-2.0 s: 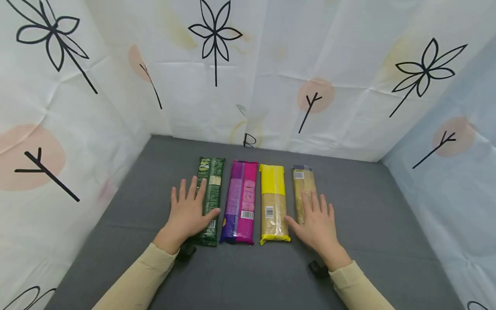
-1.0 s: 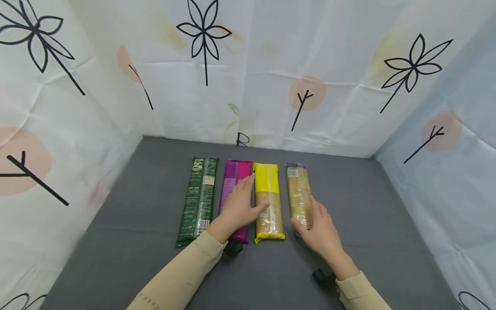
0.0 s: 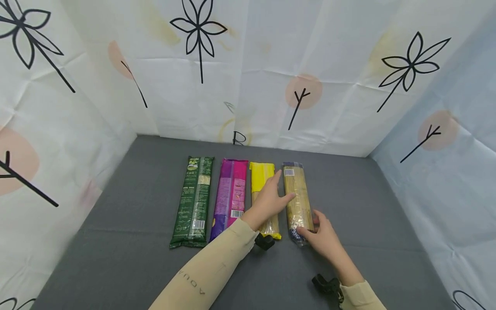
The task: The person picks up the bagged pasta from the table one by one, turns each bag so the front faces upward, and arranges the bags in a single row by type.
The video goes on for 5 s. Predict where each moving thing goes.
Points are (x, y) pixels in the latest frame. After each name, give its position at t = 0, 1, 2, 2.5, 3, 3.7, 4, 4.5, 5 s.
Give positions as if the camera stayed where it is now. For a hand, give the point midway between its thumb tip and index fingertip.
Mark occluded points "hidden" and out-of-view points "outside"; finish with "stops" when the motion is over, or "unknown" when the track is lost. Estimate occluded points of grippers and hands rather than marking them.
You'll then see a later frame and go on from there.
clear spaghetti bag with navy label: (297, 201) (298, 201) (299, 200) (300, 197) (294, 186) (283, 181) (280, 183) (277, 186) (277, 188)
left hand: (287, 182) (294, 196) (295, 191) (298, 186) (293, 181) (284, 178) (280, 179) (275, 180) (274, 180)
right hand: (306, 220) (304, 228) (302, 222) (301, 219) (299, 214) (293, 213) (290, 214) (282, 218) (289, 211)

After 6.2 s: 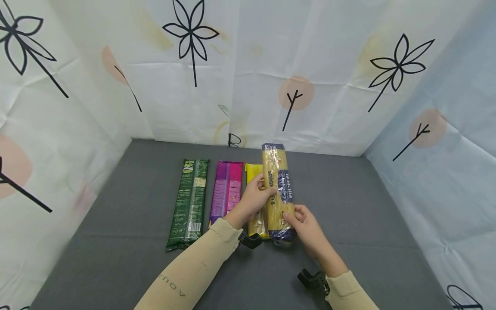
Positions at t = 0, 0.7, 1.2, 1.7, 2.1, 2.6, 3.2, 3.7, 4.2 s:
clear spaghetti bag with navy label: (278, 191) (286, 187) (303, 176) (304, 183) (302, 185) stops
left hand: (274, 182) (278, 181) (295, 198) (301, 208) (300, 211) (300, 213) (297, 207) (273, 194) (255, 186)
right hand: (284, 211) (294, 202) (310, 189) (312, 191) (310, 196) (311, 197) (312, 192) (306, 184) (287, 191)

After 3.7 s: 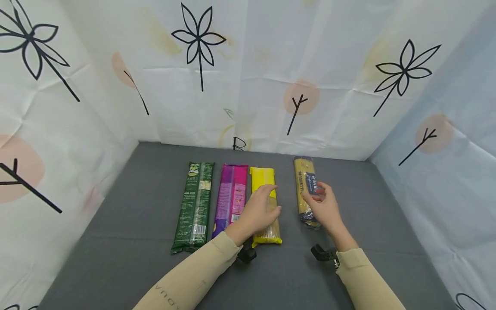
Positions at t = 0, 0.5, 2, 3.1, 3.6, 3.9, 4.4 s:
left hand: (278, 197) (260, 189) (262, 191) (261, 191) (260, 190) (260, 188) (262, 183)
right hand: (311, 188) (291, 195) (269, 210) (268, 210) (266, 213) (266, 211) (268, 205)

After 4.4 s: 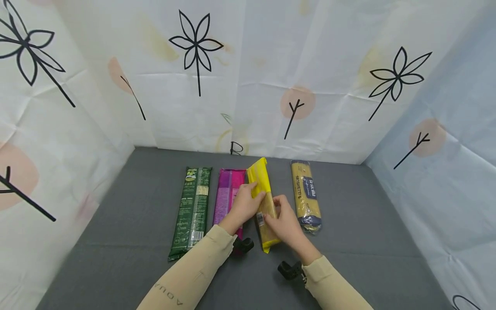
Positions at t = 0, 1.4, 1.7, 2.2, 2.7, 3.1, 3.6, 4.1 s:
left hand: (260, 187) (253, 183) (251, 183) (247, 180) (246, 179) (249, 179) (252, 181) (257, 184)
right hand: (266, 209) (263, 214) (257, 216) (260, 213) (266, 212) (264, 212) (264, 214) (271, 207)

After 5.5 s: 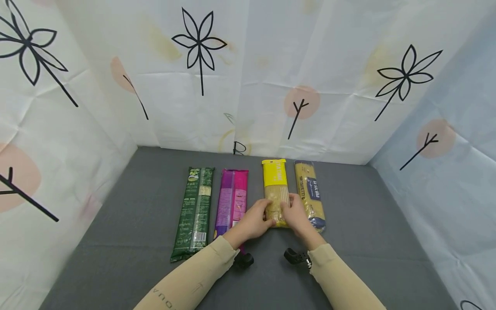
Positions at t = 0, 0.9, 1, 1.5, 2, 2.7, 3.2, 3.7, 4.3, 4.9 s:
left hand: (273, 212) (273, 210) (272, 209) (242, 188) (230, 176) (233, 175) (232, 175) (230, 171) (226, 163) (227, 161)
right hand: (284, 199) (284, 197) (285, 196) (266, 195) (241, 216) (236, 223) stops

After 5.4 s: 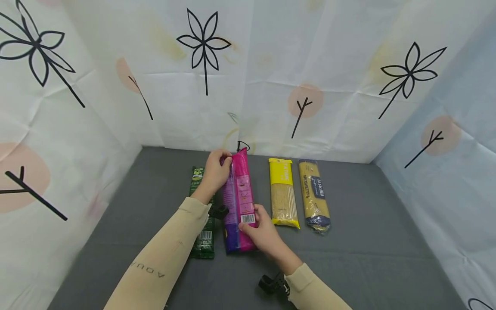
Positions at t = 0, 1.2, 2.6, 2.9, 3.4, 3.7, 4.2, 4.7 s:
pink and purple spaghetti bag: (239, 201) (243, 186) (239, 185) (239, 187) (237, 193) (238, 195) (239, 199) (248, 195)
left hand: (229, 157) (230, 157) (223, 165) (222, 163) (222, 163) (225, 164) (231, 174) (239, 189)
right hand: (242, 217) (250, 204) (244, 212) (242, 213) (247, 209) (247, 211) (245, 214) (251, 207)

